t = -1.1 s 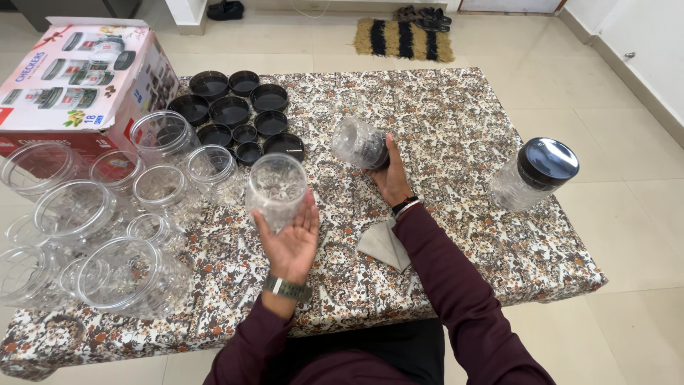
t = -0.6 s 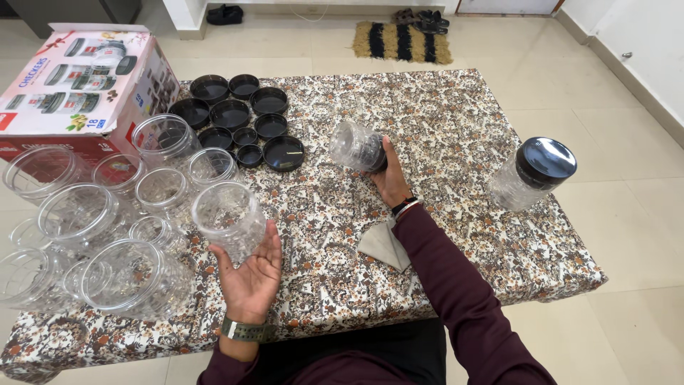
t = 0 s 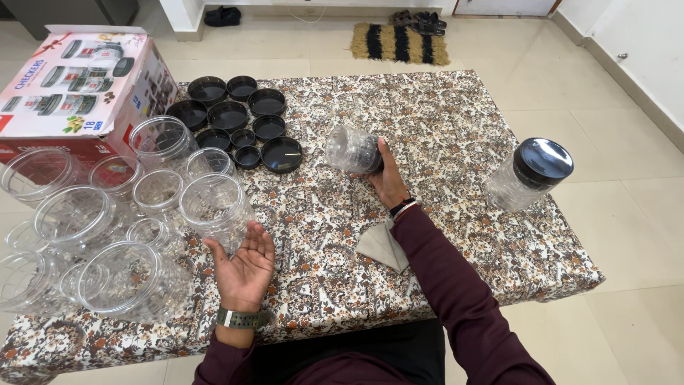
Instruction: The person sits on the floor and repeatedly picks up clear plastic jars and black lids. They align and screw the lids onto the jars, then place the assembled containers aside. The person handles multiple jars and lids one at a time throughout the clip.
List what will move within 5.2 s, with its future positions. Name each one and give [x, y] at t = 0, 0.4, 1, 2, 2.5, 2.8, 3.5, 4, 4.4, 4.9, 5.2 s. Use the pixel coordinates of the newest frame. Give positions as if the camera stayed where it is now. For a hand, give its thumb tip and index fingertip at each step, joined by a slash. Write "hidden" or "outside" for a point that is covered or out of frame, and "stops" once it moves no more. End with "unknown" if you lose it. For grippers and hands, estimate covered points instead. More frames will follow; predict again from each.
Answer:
clear jar with smaller jar nested inside: [351, 150] [349, 150] [369, 140] [353, 159] stops
black round lid: [374, 156] [373, 156] [396, 145] [370, 150] [367, 153] [369, 153] stops
left hand: [201, 238]/[248, 224] [282, 225]/[304, 222] [342, 150]/[330, 144] [357, 178]/[344, 138] stops
right hand: [383, 141]/[366, 142] [382, 141]/[364, 141] [396, 133]/[394, 125] [352, 162]/[366, 131] [360, 169]/[357, 152] [367, 146]/[375, 126] [363, 156]/[372, 130] [361, 159]/[368, 133] stops

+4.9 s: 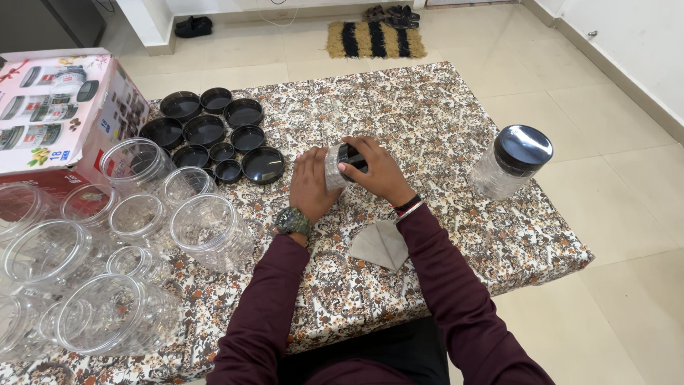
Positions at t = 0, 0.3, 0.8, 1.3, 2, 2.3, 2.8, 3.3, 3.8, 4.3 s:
black round lid: [353, 159] [353, 159] [354, 161] [374, 140] [386, 133] [379, 138] [368, 147] [358, 156] [353, 153] [353, 152]
left hand: [341, 188]/[325, 147] [341, 189]/[324, 147] [340, 189]/[324, 147] [342, 185]/[318, 147] [343, 184]/[316, 146] [356, 186]/[321, 146] [354, 184]/[314, 143] [348, 182]/[307, 145] [344, 181]/[300, 146] [344, 182]/[300, 147]
right hand: [340, 167]/[346, 140] [339, 168]/[344, 140] [345, 176]/[343, 145] [375, 141]/[379, 115] [398, 127]/[402, 126] [388, 132]/[395, 130] [349, 157]/[352, 150] [350, 165]/[361, 158] stops

